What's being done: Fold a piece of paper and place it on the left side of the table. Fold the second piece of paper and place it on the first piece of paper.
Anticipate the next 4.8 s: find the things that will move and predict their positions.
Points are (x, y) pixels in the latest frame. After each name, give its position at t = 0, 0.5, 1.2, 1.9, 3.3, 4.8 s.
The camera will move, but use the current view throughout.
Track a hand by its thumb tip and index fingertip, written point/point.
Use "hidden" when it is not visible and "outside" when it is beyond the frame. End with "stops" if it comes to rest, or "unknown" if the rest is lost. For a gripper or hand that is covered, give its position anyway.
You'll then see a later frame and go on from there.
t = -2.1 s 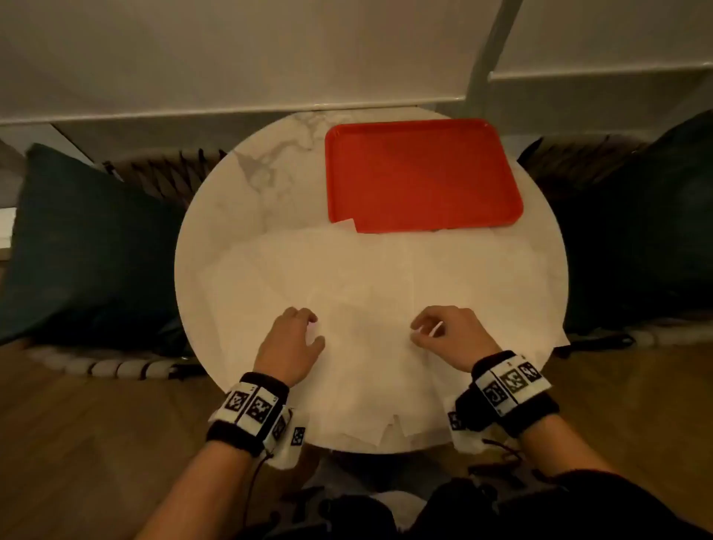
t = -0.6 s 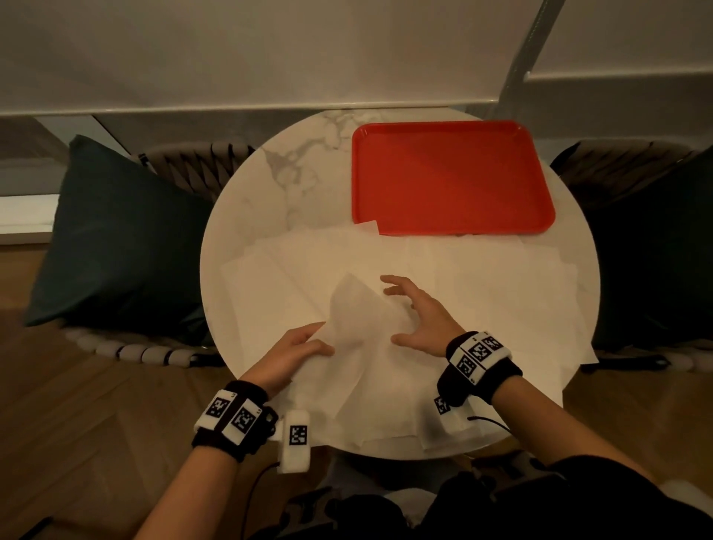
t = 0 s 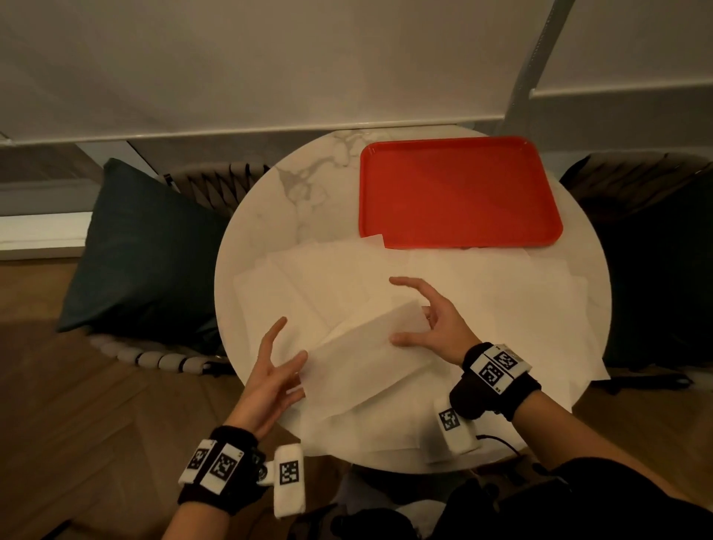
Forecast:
white paper sheet: (363, 359) (348, 333) (301, 182) (317, 191) (296, 183) hidden
white paper sheet: hidden hidden hidden (305, 285) (302, 260) (316, 194)
left hand: (308, 353)/(293, 322) (318, 336)/(303, 312) (298, 180)/(280, 170) (317, 221)/(314, 186) (298, 266)/(274, 244) (313, 212)/(310, 176)
right hand: (392, 340)/(393, 284) (371, 308)/(373, 302) (379, 277)/(377, 259) (374, 287)/(370, 277) (317, 290)/(330, 263) (327, 209)/(334, 178)

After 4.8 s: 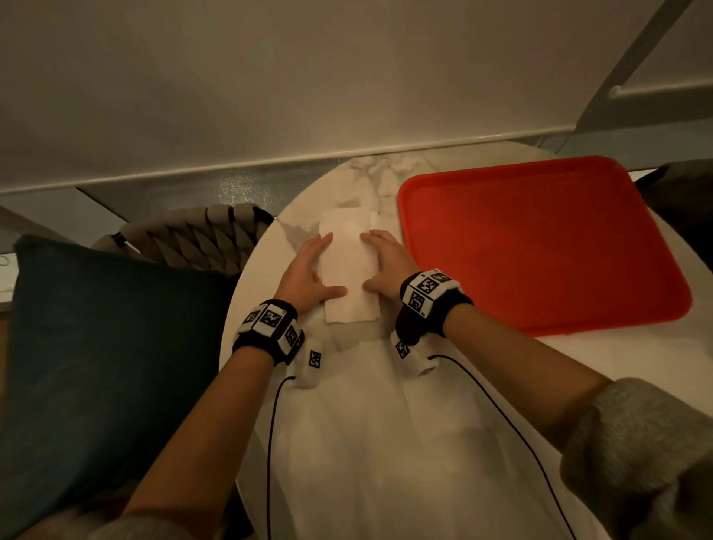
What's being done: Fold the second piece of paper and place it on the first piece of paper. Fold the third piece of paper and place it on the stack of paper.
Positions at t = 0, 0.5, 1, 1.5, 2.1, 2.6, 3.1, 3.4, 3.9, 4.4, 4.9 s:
white paper sheet: (349, 267) (346, 252) (349, 259) (351, 258) (357, 270) (358, 289) stops
white paper sheet: hidden hidden hidden hidden hidden hidden (362, 426) (366, 457) (391, 418) (395, 430) (379, 402)
left hand: (346, 291)/(333, 237) (340, 280)/(329, 213) (333, 265)/(327, 212) (334, 263)/(325, 215) (331, 275)/(326, 230) (319, 330)/(315, 316) (331, 395)/(306, 384) (333, 416)/(316, 420) (311, 409)/(273, 349) (381, 456)/(374, 400) (362, 425)/(349, 369)
right hand: (365, 286)/(366, 235) (355, 276)/(366, 209) (363, 259)/(366, 210) (365, 259)/(370, 208) (368, 272)/(367, 217) (396, 320)/(393, 305) (381, 435)/(383, 379) (383, 444)/(387, 378) (388, 427)/(374, 397) (380, 416)/(376, 374) (412, 389)/(427, 336)

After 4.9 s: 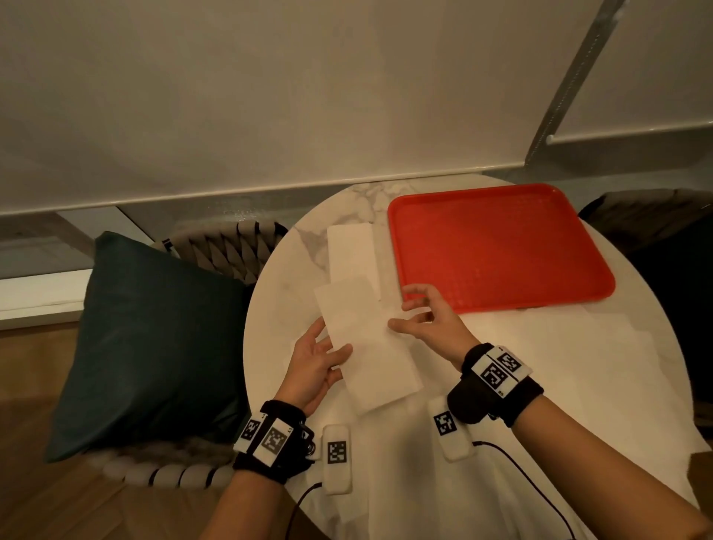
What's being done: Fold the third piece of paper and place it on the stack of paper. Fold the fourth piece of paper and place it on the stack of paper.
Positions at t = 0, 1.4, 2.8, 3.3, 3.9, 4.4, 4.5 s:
white paper sheet: (368, 343) (354, 267) (356, 251) (356, 251) (356, 251) hidden hidden
white paper sheet: hidden hidden (441, 438) (405, 365) (352, 265) (354, 252) (353, 256)
left hand: (353, 349)/(346, 314) (341, 269)/(332, 246) (413, 392)/(408, 392) (367, 327)/(355, 319) (335, 264)/(344, 258) (342, 250)/(338, 230) (341, 254)/(340, 237)
right hand: (389, 320)/(402, 290) (364, 274)/(371, 238) (443, 367)/(447, 352) (412, 347)/(420, 346) (366, 273)/(367, 255) (361, 260)/(361, 235) (359, 264)/(362, 238)

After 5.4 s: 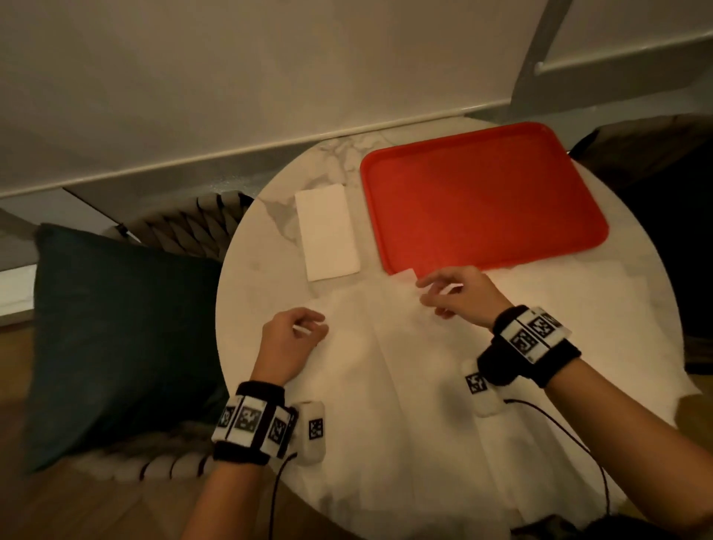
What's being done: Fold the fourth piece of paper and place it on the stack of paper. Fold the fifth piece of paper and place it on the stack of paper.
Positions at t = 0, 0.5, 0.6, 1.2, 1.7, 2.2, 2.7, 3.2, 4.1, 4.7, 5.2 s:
white paper sheet: hidden (451, 415) (451, 415) (466, 412) (437, 355) (426, 336) (394, 334) (331, 262) (327, 233) stops
left hand: (326, 327)/(325, 322) (450, 396)/(422, 349) (452, 402)/(423, 349) (450, 374)/(413, 336) (423, 347)/(410, 325) (404, 336)/(375, 312) (378, 333)/(378, 307) (321, 265)/(315, 238) (314, 244)/(301, 216) (344, 327)/(340, 318) (351, 335)/(324, 320)
right hand: (423, 299)/(419, 287) (465, 388)/(448, 337) (464, 386)/(446, 340) (473, 362)/(482, 354) (484, 344)/(478, 306) (427, 327)/(427, 323) (397, 298)/(406, 291) (348, 253)/(345, 222) (342, 241)/(338, 206) (419, 319)/(417, 301) (415, 332)/(428, 317)

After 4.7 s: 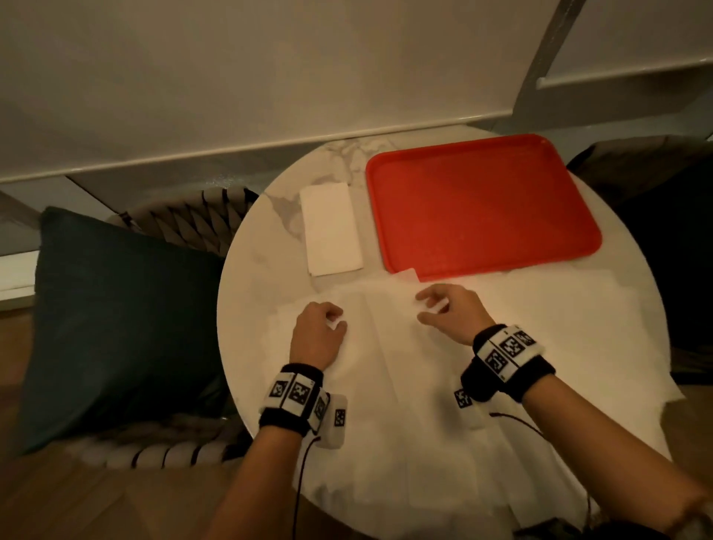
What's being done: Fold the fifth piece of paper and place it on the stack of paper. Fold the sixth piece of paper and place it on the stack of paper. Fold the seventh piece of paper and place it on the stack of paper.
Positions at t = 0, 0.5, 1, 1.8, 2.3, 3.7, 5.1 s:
white paper sheet: (384, 328) (381, 335) (402, 332) (344, 261) (333, 235) (331, 230) (331, 222)
left hand: (344, 321)/(341, 312) (351, 328)/(325, 312) (369, 326)/(351, 315) (327, 263)/(304, 227) (318, 241)/(311, 204) (312, 232)/(306, 195) (317, 378)/(302, 371)
right hand: (418, 315)/(417, 298) (414, 328)/(426, 315) (408, 314)/(393, 314) (355, 261)/(348, 237) (342, 234)/(339, 198) (344, 220)/(341, 194) (348, 361)/(346, 362)

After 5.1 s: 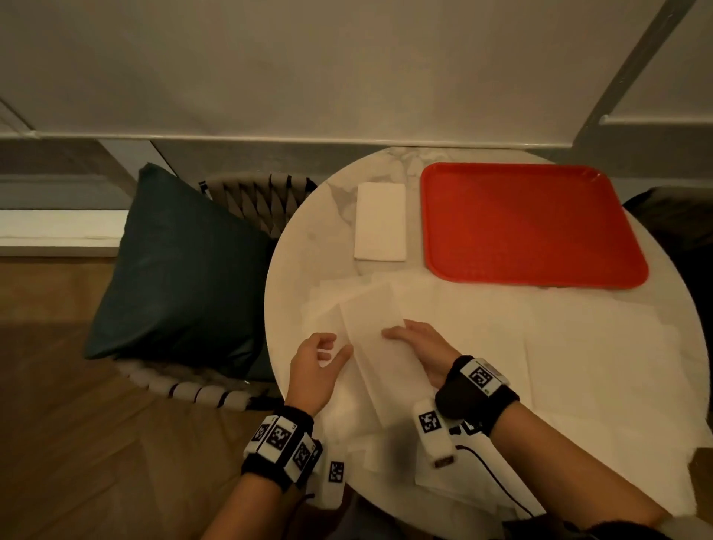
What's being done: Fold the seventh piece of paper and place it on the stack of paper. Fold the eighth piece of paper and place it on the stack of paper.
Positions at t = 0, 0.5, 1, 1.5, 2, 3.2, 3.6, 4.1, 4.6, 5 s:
white paper sheet: (385, 352) (378, 335) (381, 279) (382, 218) stops
white paper sheet: hidden hidden hidden hidden hidden (502, 386) (503, 353) (495, 316) (467, 317) (460, 324)
left hand: (348, 344)/(336, 336) (353, 324)/(340, 293) (361, 273)/(371, 238) (371, 227)/(368, 193) (372, 230)/(365, 199) (475, 329)/(457, 330) (484, 315)/(474, 325) (423, 280)/(421, 282) (430, 304)/(424, 295) (447, 319)/(441, 289)
right hand: (380, 333)/(377, 336) (385, 315)/(377, 298) (393, 288)/(391, 256) (392, 222)/(397, 188) (399, 223)/(403, 196) (528, 378)/(535, 358) (452, 371)/(486, 354) (487, 306)/(488, 288) (502, 306)/(506, 295) (468, 301)/(469, 292)

